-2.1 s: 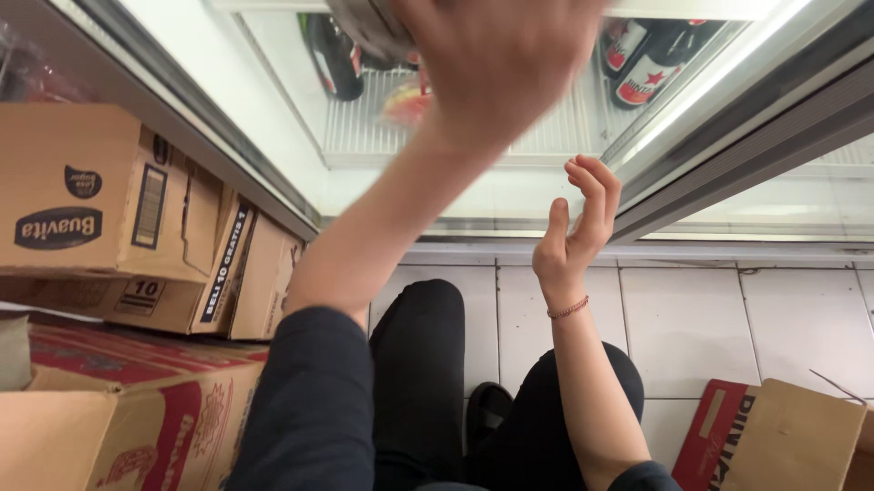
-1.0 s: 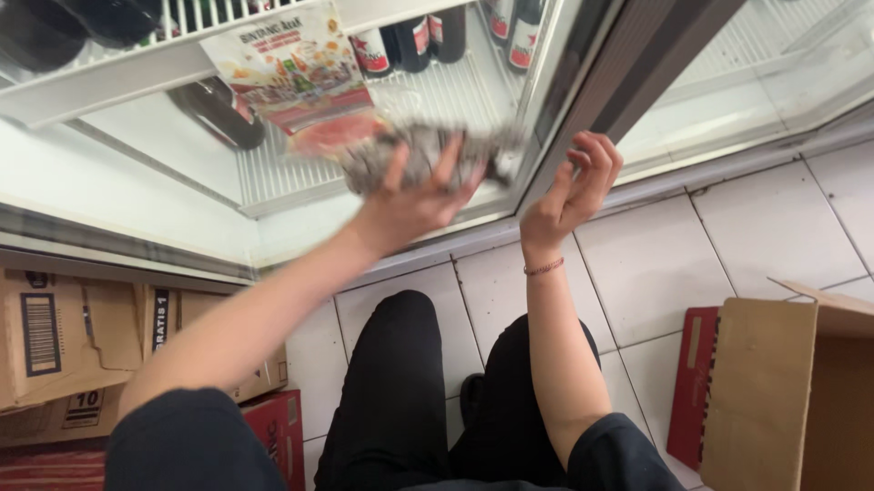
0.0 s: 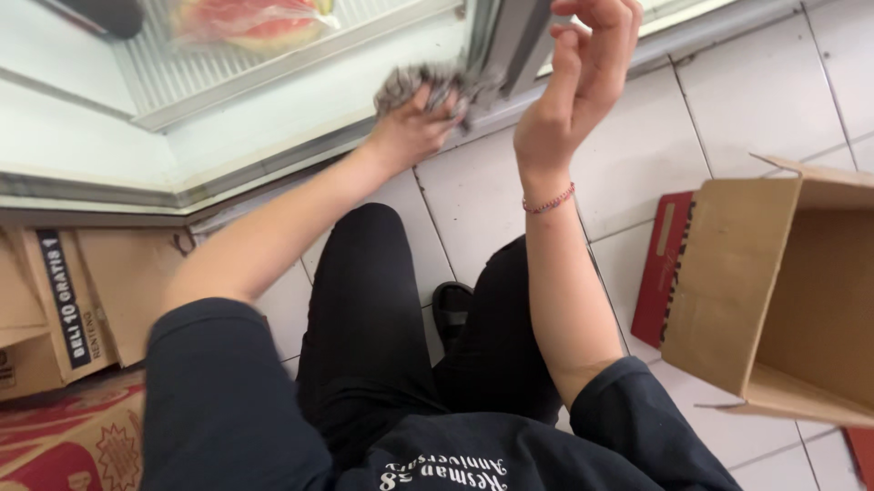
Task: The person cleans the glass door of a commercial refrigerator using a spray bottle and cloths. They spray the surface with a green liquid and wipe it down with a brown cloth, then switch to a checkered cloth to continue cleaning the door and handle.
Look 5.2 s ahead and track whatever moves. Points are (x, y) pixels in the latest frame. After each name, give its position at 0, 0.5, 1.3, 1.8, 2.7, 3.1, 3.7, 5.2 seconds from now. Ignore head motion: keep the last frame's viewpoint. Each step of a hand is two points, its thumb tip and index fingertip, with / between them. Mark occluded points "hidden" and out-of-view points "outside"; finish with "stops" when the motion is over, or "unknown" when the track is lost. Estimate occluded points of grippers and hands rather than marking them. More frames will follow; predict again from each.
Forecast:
checkered cloth: (430, 90) (391, 110) (273, 144) (166, 146) (172, 201) (174, 220) outside outside
left hand: (436, 126)/(448, 115) (408, 130)/(422, 114) (315, 159)/(307, 145) (171, 163)/(158, 145) (93, 174)/(43, 181) (209, 215)/(171, 218) outside outside
right hand: (570, 37)/(566, 9) (537, 51)/(533, 5) (278, 133)/(250, 105) (203, 184)/(169, 165) (153, 226)/(143, 210) (148, 232)/(138, 221) outside outside

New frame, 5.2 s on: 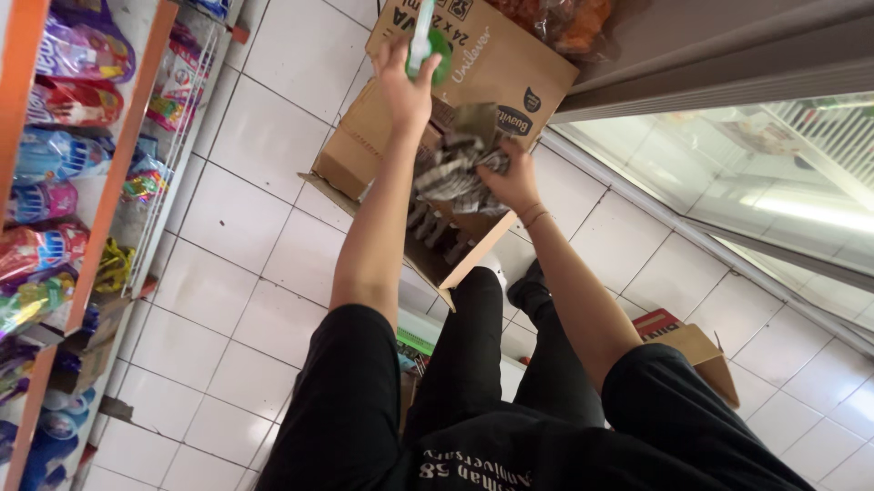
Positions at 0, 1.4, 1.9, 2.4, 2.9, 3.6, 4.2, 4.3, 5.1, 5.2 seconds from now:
checkered cloth: (457, 177) outside outside outside outside outside outside outside outside outside
olive-brown cloth: (471, 127) hidden hidden hidden hidden hidden hidden hidden outside outside
green spray bottle: (427, 52) outside outside outside outside outside outside outside outside outside
left hand: (440, 56)/(420, 37) outside outside outside outside outside outside outside outside outside
right hand: (481, 167)/(494, 145) outside outside outside outside outside outside outside outside outside

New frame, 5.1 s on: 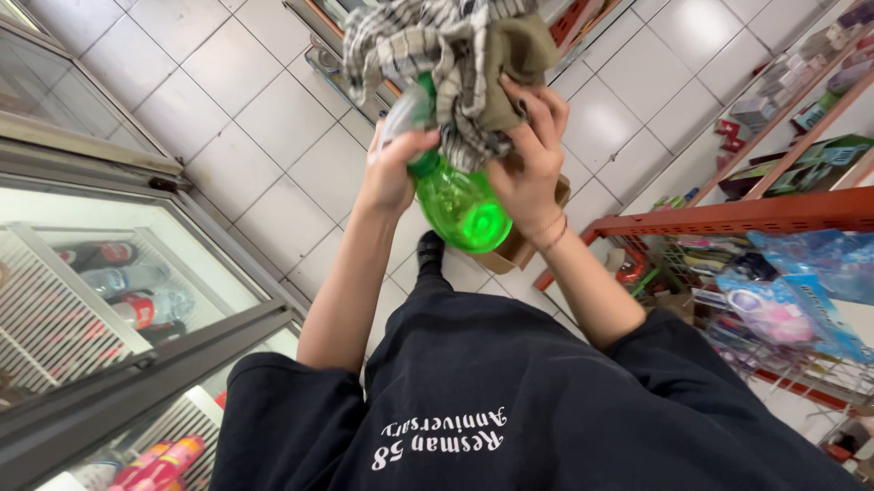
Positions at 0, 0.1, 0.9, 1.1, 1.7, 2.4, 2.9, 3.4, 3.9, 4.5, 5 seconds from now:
checkered cloth: (423, 55) (407, 23) outside outside outside outside outside hidden hidden hidden hidden
olive-brown cloth: (516, 61) (489, 34) outside outside outside outside outside hidden hidden hidden hidden
green spray bottle: (451, 184) (437, 157) (386, 61) (377, 67) (364, 70) (242, 148) (153, 390) outside outside hidden outside
left hand: (430, 139)/(425, 99) (415, 101)/(415, 66) (384, 19)/outside (383, 21)/outside (367, 25)/outside (260, 131)/(212, 102) (150, 357)/(57, 379) outside unknown
right hand: (491, 150)/(493, 121) (480, 118)/(475, 101) outside outside outside (314, 117)/(288, 97) (237, 255)/(205, 246) outside outside outside outside

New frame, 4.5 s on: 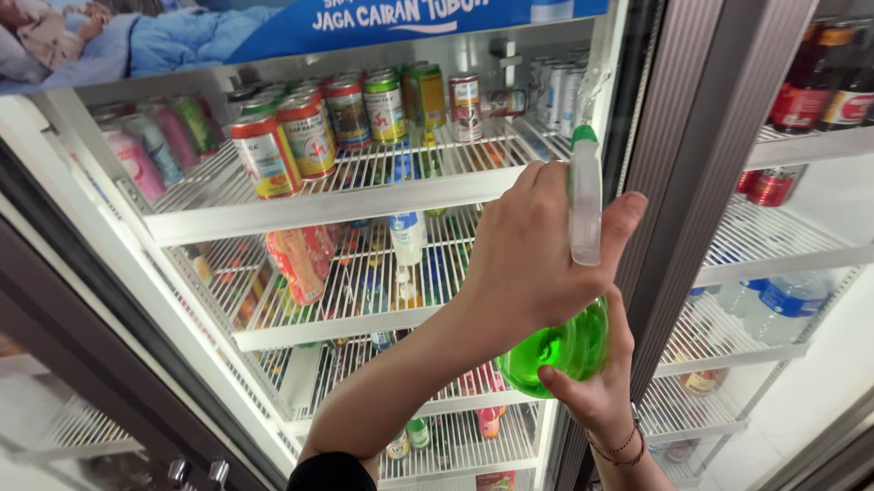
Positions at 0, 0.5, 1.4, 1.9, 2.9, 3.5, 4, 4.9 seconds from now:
green spray bottle: (563, 307) (359, 379) outside outside outside outside outside hidden
left hand: (642, 209)/(580, 204) (400, 266)/(371, 257) (245, 454)/(251, 429) outside outside outside outside outside
right hand: (542, 365)/(574, 281) (382, 434)/(416, 315) outside/(287, 476) outside outside outside outside unknown

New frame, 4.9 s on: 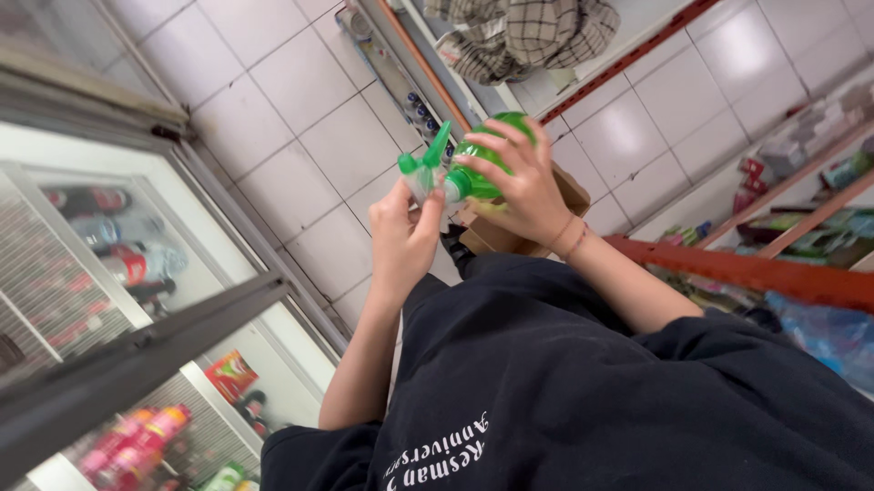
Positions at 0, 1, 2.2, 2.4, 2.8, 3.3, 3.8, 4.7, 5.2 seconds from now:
checkered cloth: (533, 30) (533, 30) (533, 30) (533, 30) (538, 3) (453, 11) outside (431, 163) (355, 248)
olive-brown cloth: hidden hidden outside outside outside (345, 6) (459, 89) (253, 167) (334, 261)
green spray bottle: (481, 158) (635, 59) (622, 19) (618, 22) (614, 22) (592, 9) stops
left hand: (438, 192)/(439, 186) (583, 147)/(585, 120) outside (470, 1)/outside (491, 37)/outside (406, 71)/(352, 33) (476, 170)/(446, 121) (235, 193)/(173, 159) (301, 271)/(257, 234)
right hand: (468, 204)/(466, 160) (583, 151)/(630, 100) (577, 103)/(637, 51) (574, 96)/(628, 47) (564, 96)/(621, 44) (539, 79)/(596, 24) (508, 177)/(527, 90) (473, 171)/(447, 140) (357, 218)/(321, 195)

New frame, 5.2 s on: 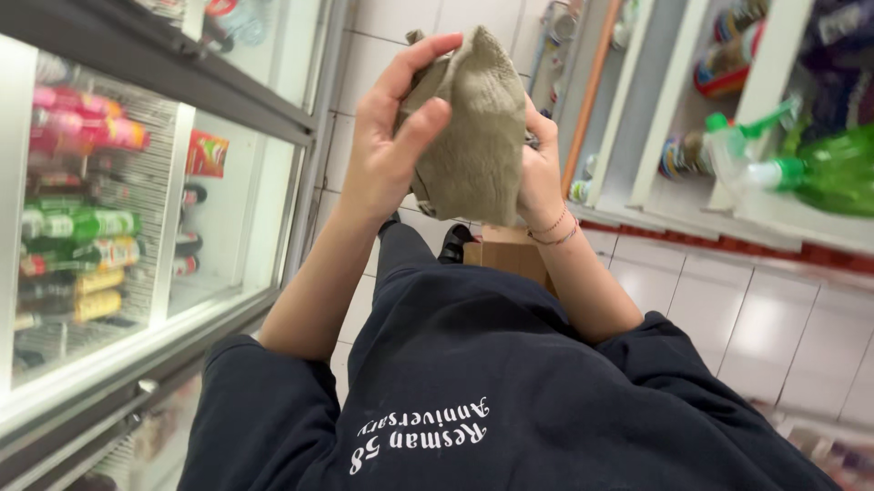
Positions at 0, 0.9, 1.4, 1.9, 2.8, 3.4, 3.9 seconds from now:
checkered cloth: (477, 147) (124, 107) outside outside hidden hidden hidden
olive-brown cloth: (471, 134) (165, 187) outside hidden hidden hidden hidden
left hand: (445, 112)/(444, 49) (89, 179)/(45, 163) outside unknown
right hand: (494, 130)/(487, 85) (224, 166)/(188, 134) outside unknown

